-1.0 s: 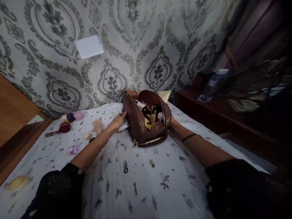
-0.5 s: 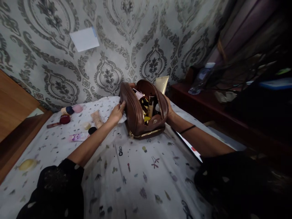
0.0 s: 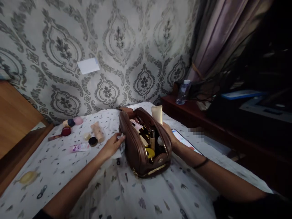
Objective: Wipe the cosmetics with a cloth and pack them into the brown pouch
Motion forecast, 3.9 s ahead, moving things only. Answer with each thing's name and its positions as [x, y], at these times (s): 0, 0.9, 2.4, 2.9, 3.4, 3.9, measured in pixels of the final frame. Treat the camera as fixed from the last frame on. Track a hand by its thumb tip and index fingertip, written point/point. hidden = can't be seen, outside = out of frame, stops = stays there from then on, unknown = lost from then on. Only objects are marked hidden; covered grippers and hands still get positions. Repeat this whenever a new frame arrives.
cream-colored cosmetic tube: hidden [135, 111] [128, 114] [129, 116] hidden hidden
white wiping cloth: [118, 152] [121, 124] [121, 123] [121, 122] [119, 133] [118, 135]
left hand: [123, 135]/[122, 132] [116, 125]/[126, 129] [115, 127]/[127, 126] [114, 128]/[127, 121] [115, 128]/[127, 120] [114, 133]/[125, 121]

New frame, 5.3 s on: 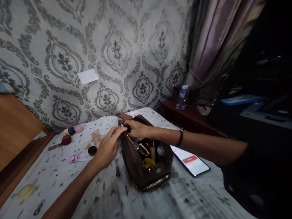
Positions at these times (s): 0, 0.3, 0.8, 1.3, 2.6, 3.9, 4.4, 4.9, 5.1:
white wiping cloth: hidden hidden hidden [104, 148] [80, 181] hidden hidden hidden [72, 187]
cream jar with blue lid: [69, 131] [69, 131] [69, 131] [69, 131] [69, 131] [70, 131] [76, 143] [85, 162] [90, 172]
left hand: [114, 142]/[128, 127] [112, 142]/[126, 128] [113, 143]/[128, 128] [99, 150]/[109, 139] [84, 182]/[87, 172] [70, 129]/[69, 127] unknown
right hand: [126, 135]/[122, 130] [126, 133]/[123, 132] [124, 131]/[125, 129] [126, 127]/[125, 128] [86, 176]/[84, 177] [94, 179]/[88, 179] [94, 181]/[89, 178] [88, 183]/[95, 156] [82, 189]/[91, 158]

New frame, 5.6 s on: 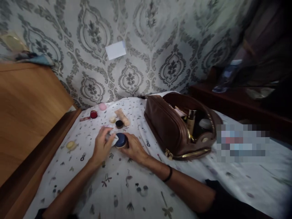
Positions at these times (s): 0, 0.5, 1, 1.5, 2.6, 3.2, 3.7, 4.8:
white wiping cloth: [113, 139] [124, 139] hidden hidden [111, 137] [111, 142] [114, 145] [112, 144]
cream jar with blue lid: [121, 141] [121, 143] [107, 147] [113, 148] [100, 148] [94, 158] [99, 157] [103, 145]
left hand: [115, 133]/[116, 131] [126, 140]/[124, 134] [114, 130]/[114, 138] [123, 143]/[123, 136] [113, 136]/[115, 129] [111, 132]/[112, 137] [114, 134]/[117, 142] [111, 131]/[117, 136]
right hand: [120, 147]/[121, 134] [122, 146]/[120, 139] [117, 152]/[115, 138] [121, 149]/[117, 144] [113, 150]/[117, 139] [112, 162]/[113, 143] [121, 160]/[116, 144] [120, 149]/[122, 136]

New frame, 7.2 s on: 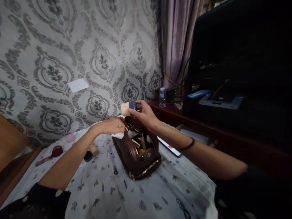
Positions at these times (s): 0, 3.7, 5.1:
white wiping cloth: hidden [68, 171] [80, 182]
pink and white tube: [68, 168] [68, 168] [84, 187]
right hand: [128, 109]/[132, 105] [121, 117]/[118, 122] [74, 201]/[80, 174]

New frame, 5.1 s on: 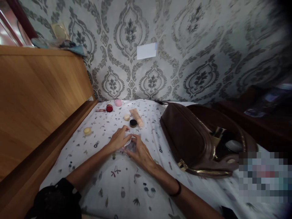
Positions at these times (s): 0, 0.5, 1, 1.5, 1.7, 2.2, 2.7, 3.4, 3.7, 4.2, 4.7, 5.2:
white wiping cloth: [128, 140] [123, 134] [121, 135] [118, 131] [117, 129] [122, 134] [121, 131] [120, 131] [115, 129] [113, 130] [118, 136] [131, 146]
pink and white tube: [130, 145] [122, 146] [128, 142] [127, 140] [127, 138] [132, 137] [128, 138] [130, 139] [126, 137] [124, 136] [127, 138] [138, 129]
left hand: [130, 135]/[129, 132] [126, 131]/[124, 129] [126, 130]/[124, 129] [125, 128]/[122, 128] [122, 125]/[121, 127] [126, 127]/[126, 127] [126, 129]/[122, 125] [128, 131]/[124, 131] [121, 125]/[120, 129] [117, 124]/[119, 128] [124, 128]/[127, 128] [135, 139]/[137, 134]
right hand: [124, 150]/[129, 135] [122, 157]/[126, 140] [129, 150]/[126, 140] [130, 142]/[131, 137] [132, 140]/[131, 141] [131, 142]/[131, 134] [131, 145]/[127, 142] [133, 143]/[131, 137] [132, 143]/[131, 137] [132, 142]/[131, 139] [128, 148]/[128, 140] [135, 138]/[134, 134]

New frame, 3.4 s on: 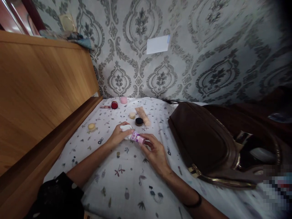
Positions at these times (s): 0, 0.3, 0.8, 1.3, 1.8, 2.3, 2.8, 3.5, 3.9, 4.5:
white wiping cloth: [126, 129] [120, 126] [119, 127] [123, 133] [137, 145] [137, 142] [153, 126] [198, 128] [195, 128] [196, 119]
pink and white tube: [136, 137] [132, 135] [130, 134] [132, 136] [146, 128] [151, 130] [190, 134] outside outside outside
left hand: [134, 129]/[130, 129] [127, 122]/[125, 127] [123, 122]/[124, 125] [130, 125]/[133, 126] [142, 139]/[144, 133] [142, 139]/[145, 128] [162, 126]/[165, 125] [191, 128]/[219, 123] [188, 127]/[215, 122] [191, 117]/[208, 118]
right hand: [140, 142]/[138, 136] [139, 143]/[138, 136] [139, 141]/[137, 137] [134, 147]/[133, 139] [143, 137]/[141, 133] [149, 132]/[141, 129] [190, 146]/[172, 134] unknown

